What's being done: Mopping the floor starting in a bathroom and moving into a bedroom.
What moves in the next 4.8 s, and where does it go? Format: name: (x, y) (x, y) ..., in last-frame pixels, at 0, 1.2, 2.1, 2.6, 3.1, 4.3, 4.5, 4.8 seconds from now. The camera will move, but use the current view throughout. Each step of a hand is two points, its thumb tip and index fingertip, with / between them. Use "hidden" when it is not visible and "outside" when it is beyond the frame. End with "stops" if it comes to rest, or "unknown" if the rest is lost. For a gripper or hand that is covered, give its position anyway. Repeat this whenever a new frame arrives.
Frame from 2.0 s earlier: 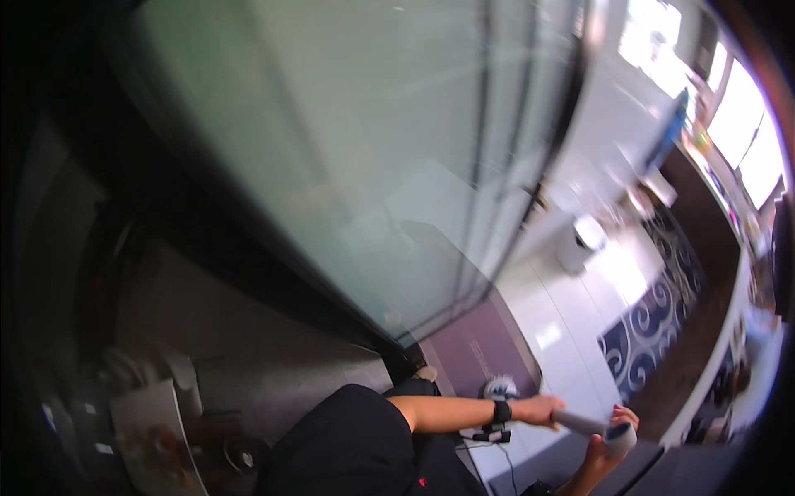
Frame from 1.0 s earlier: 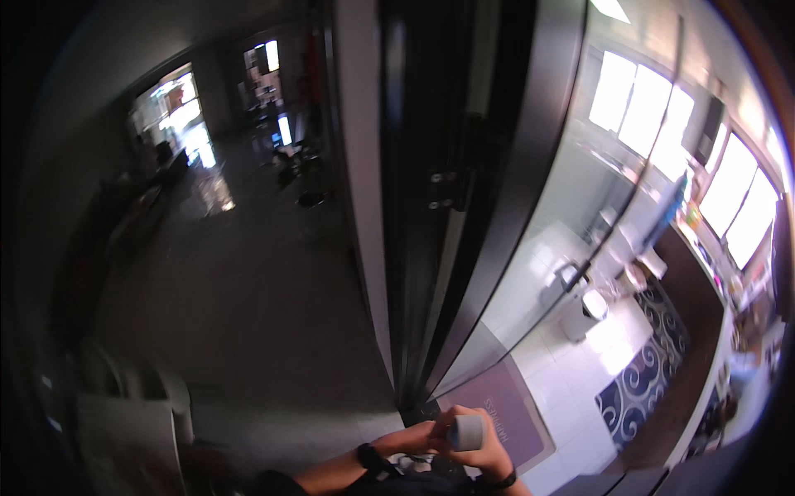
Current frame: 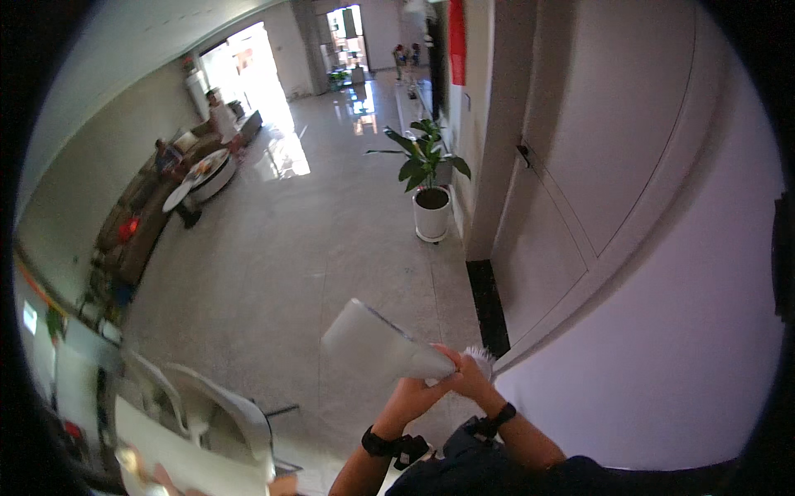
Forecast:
spin mop with steel pole and white grip: (445, 368) (338, 109) (346, 63) (359, 59) (351, 58) (373, 39) (375, 32) (372, 28)
left hand: (456, 377)/(455, 365) (330, 89)/(327, 92) (339, 51)/(340, 52) (350, 50)/(351, 51) (347, 58)/(346, 59) (369, 38)/(370, 36) (370, 46)/(370, 46) (375, 48)/(373, 51)
right hand: (433, 379)/(431, 349) (334, 129)/(336, 129) (343, 76)/(345, 77) (345, 67)/(345, 67) (350, 59)/(351, 59) (373, 38)/(373, 38) (377, 29)/(377, 30) (375, 24)/(375, 24)

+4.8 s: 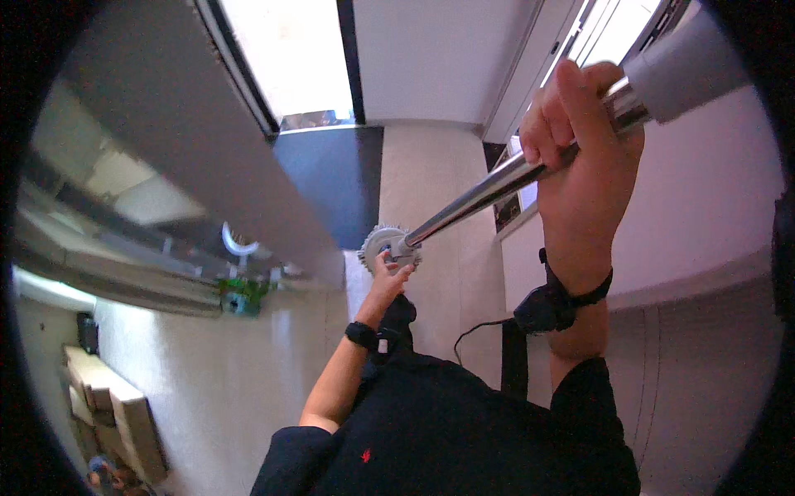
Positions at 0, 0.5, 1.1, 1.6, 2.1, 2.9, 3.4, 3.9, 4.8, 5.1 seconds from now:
spin mop with steel pole and white grip: (453, 212) outside (299, 20) outside outside outside outside outside outside outside
left hand: (410, 264)/(388, 251) (378, 102)/(370, 105) (304, 71)/(299, 73) (276, 54)/(272, 56) (275, 28)/(274, 32) outside outside outside outside outside
right hand: (563, 75)/(568, 104) outside outside outside outside unknown

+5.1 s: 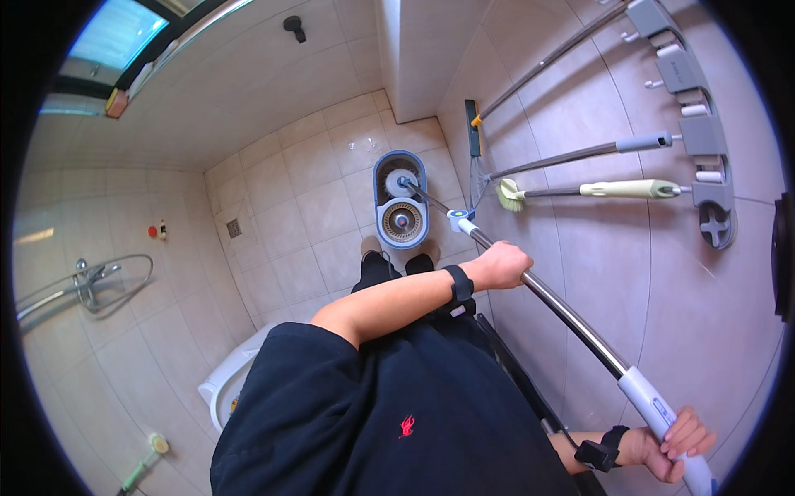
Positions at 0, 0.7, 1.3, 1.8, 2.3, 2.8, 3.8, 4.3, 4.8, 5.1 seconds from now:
spin mop with steel pole and white grip: (532, 281) (513, 301) (503, 302) (483, 329) (496, 354) (499, 358) (515, 355) (503, 357) (500, 351) (506, 352)
left hand: (520, 279)/(516, 273) (501, 293)/(498, 286) (496, 292)/(493, 285) (476, 311)/(480, 305) (487, 331)/(492, 328) (475, 322)/(480, 322) (489, 326)/(498, 324) (483, 333)/(487, 331) (478, 327)/(480, 324) (486, 326)/(490, 325)
right hand: (683, 455)/(684, 450) (631, 483)/(633, 477) (647, 492)/(648, 492) outside outside (559, 495)/(567, 489) outside/(589, 494) outside outside/(569, 495) outside/(576, 492)

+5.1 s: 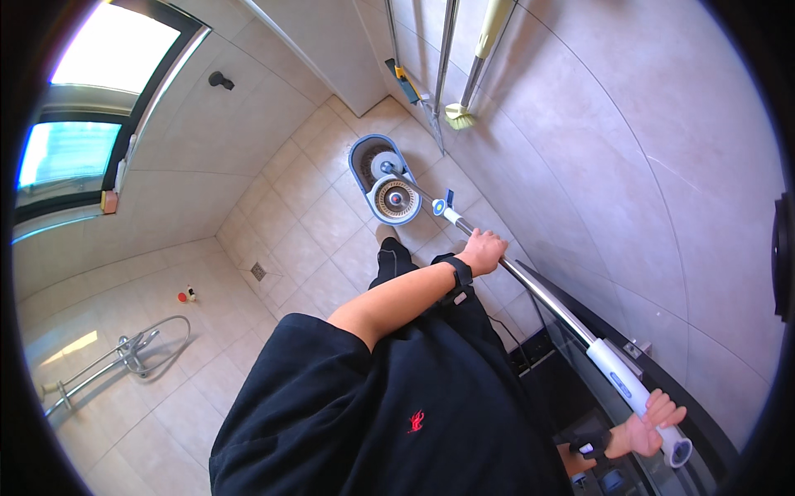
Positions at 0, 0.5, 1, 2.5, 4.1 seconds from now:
spin mop with steel pole and white grip: (512, 269) (503, 270) (506, 264) (398, 195) (262, 132)
left hand: (494, 257)/(498, 254) (488, 260)/(486, 257) (491, 254)/(493, 252) (440, 197)/(440, 194) (283, 65)/(263, 51)

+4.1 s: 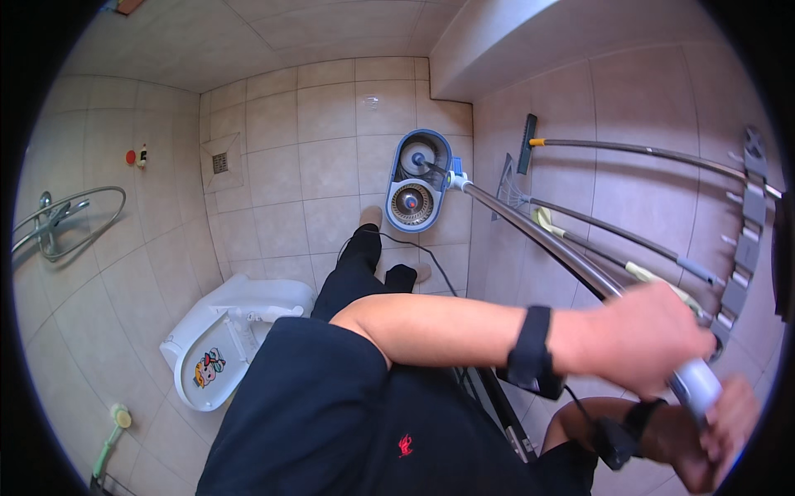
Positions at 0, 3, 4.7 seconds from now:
spin mop with steel pole and white grip: (547, 241) (561, 255) (560, 385)
left hand: (656, 370)/(670, 352) (684, 375)/(695, 361) (556, 336)/(552, 332)

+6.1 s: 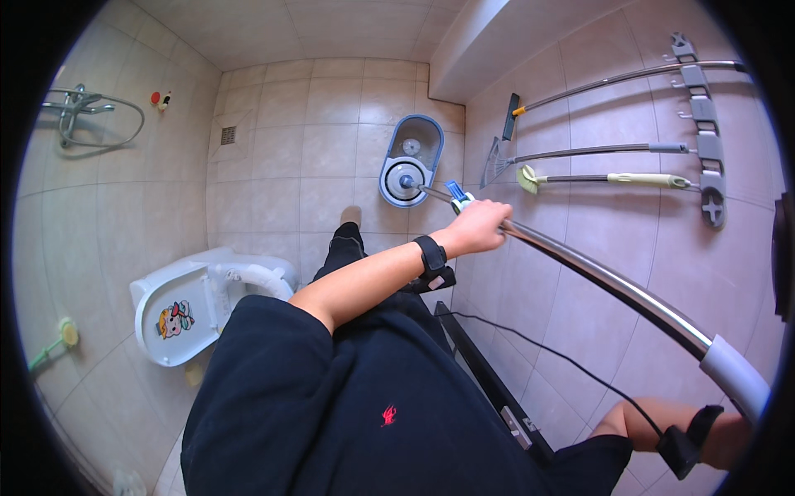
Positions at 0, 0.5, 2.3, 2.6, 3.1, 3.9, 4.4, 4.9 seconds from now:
spin mop with steel pole and white grip: (522, 233) (503, 178) (482, 190) (442, 166) (435, 148) (442, 176) (455, 193) (504, 345)
left hand: (513, 236)/(515, 227) (584, 243)/(599, 215) (650, 291)/(658, 272) (496, 209)/(491, 200) (411, 194)/(406, 194) (427, 198)/(433, 195) (445, 209)/(442, 204) (462, 306)/(466, 302)

